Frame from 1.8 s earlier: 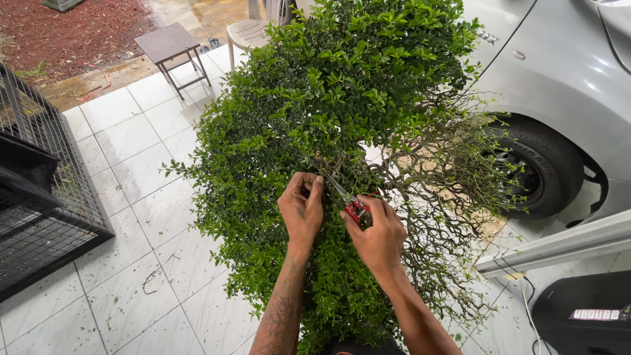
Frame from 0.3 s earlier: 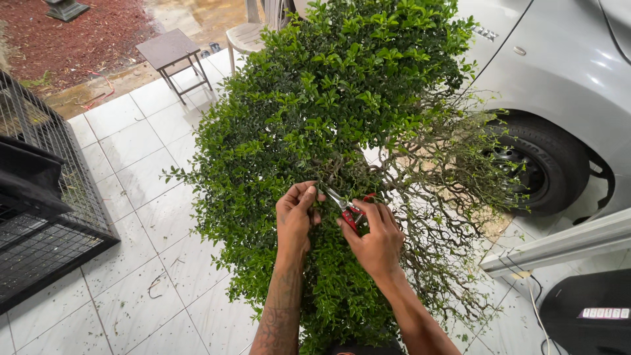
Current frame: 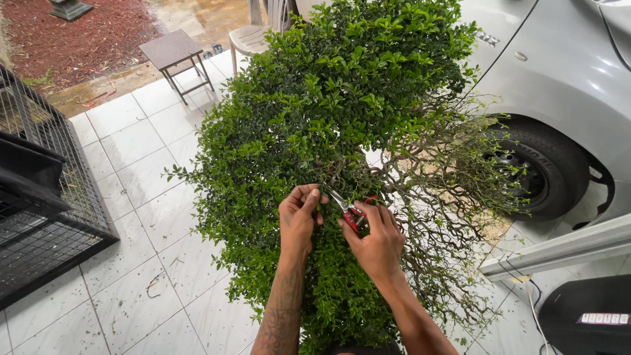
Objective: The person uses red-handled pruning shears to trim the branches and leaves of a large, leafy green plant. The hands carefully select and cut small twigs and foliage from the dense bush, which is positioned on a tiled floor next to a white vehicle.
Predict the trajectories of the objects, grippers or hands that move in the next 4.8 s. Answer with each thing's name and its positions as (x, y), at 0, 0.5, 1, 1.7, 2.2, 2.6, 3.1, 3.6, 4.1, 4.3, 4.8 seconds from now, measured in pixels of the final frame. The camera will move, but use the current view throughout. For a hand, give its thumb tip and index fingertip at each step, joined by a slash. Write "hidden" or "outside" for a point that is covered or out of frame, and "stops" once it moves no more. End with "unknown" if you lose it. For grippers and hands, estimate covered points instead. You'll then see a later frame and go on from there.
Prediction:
left hand: (317, 190)/(320, 188) (319, 194)/(319, 189) (317, 194)/(318, 190) (315, 195)/(317, 191) (316, 196)/(316, 187) (318, 198)/(316, 185) (319, 200)/(313, 188) (321, 204)/(315, 189) (316, 203)/(313, 199) stops

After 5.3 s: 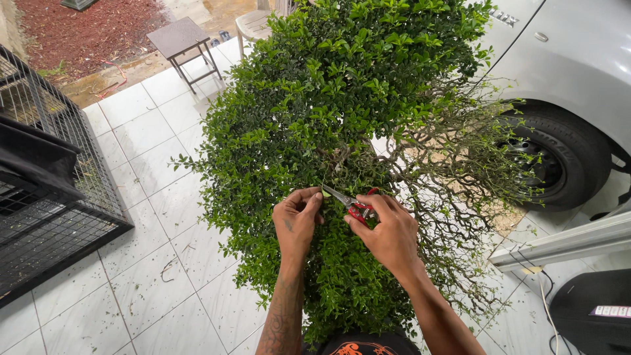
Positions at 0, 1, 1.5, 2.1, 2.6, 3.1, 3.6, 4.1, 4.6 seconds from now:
red-handled pruning shears: (356, 206) (358, 210) (359, 210) (356, 216) (354, 227) (392, 244) (409, 239) (430, 238) (391, 213)
left hand: (319, 195)/(319, 189) (313, 195)/(316, 187) (317, 196)/(319, 188) (314, 198)/(316, 191) (308, 210)/(308, 210) (320, 196)/(309, 187) (370, 229)/(354, 198) (384, 228)/(358, 194) (383, 231)/(363, 202)
right hand: (349, 215)/(358, 198) (352, 223)/(363, 205) (352, 223)/(362, 205) (351, 226)/(356, 212) (353, 239)/(356, 227) (389, 260)/(390, 242) (398, 248)/(408, 233) (416, 242)/(427, 227) (382, 220)/(393, 203)

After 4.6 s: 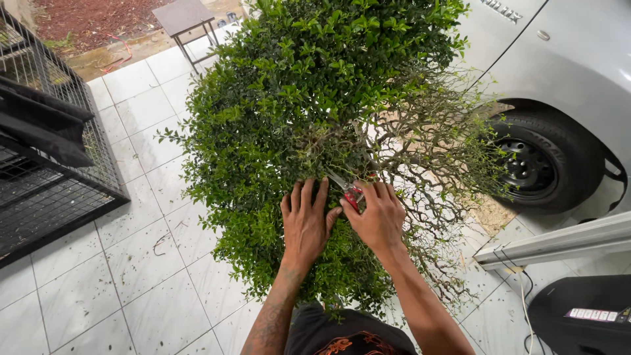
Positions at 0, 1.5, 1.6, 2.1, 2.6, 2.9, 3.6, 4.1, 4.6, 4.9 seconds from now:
red-handled pruning shears: (352, 194) (340, 186) (341, 188) (338, 188) (338, 183) (334, 181) (334, 181) (329, 177) (344, 195) (348, 198)
left hand: (342, 210)/(326, 182) (331, 202)/(318, 177) (331, 203)/(318, 176) (329, 202)/(318, 177) (330, 202)/(319, 178) (329, 203)/(320, 178) (329, 203)/(319, 179) (325, 203)/(318, 181) (311, 180)/(306, 168) (312, 165)/(313, 179)
right hand: (343, 200)/(355, 184) (333, 194)/(346, 181) (334, 196)/(347, 184) (331, 198)/(343, 185) (328, 190)/(342, 176) (326, 189)/(339, 175) (324, 188)/(341, 178) (326, 187)/(336, 178) (337, 204)/(350, 191) (339, 207)/(352, 194)

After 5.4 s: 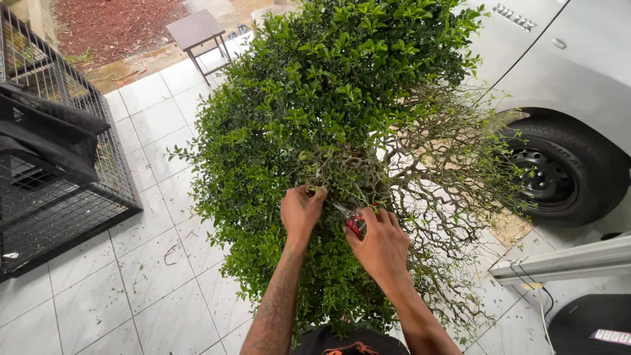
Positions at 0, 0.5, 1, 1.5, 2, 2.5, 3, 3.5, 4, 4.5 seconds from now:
right hand: (346, 229)/(359, 214) (346, 231)/(359, 215) (346, 231)/(359, 214) (352, 231)/(366, 215) (354, 223)/(368, 208) (345, 222)/(358, 206) stops

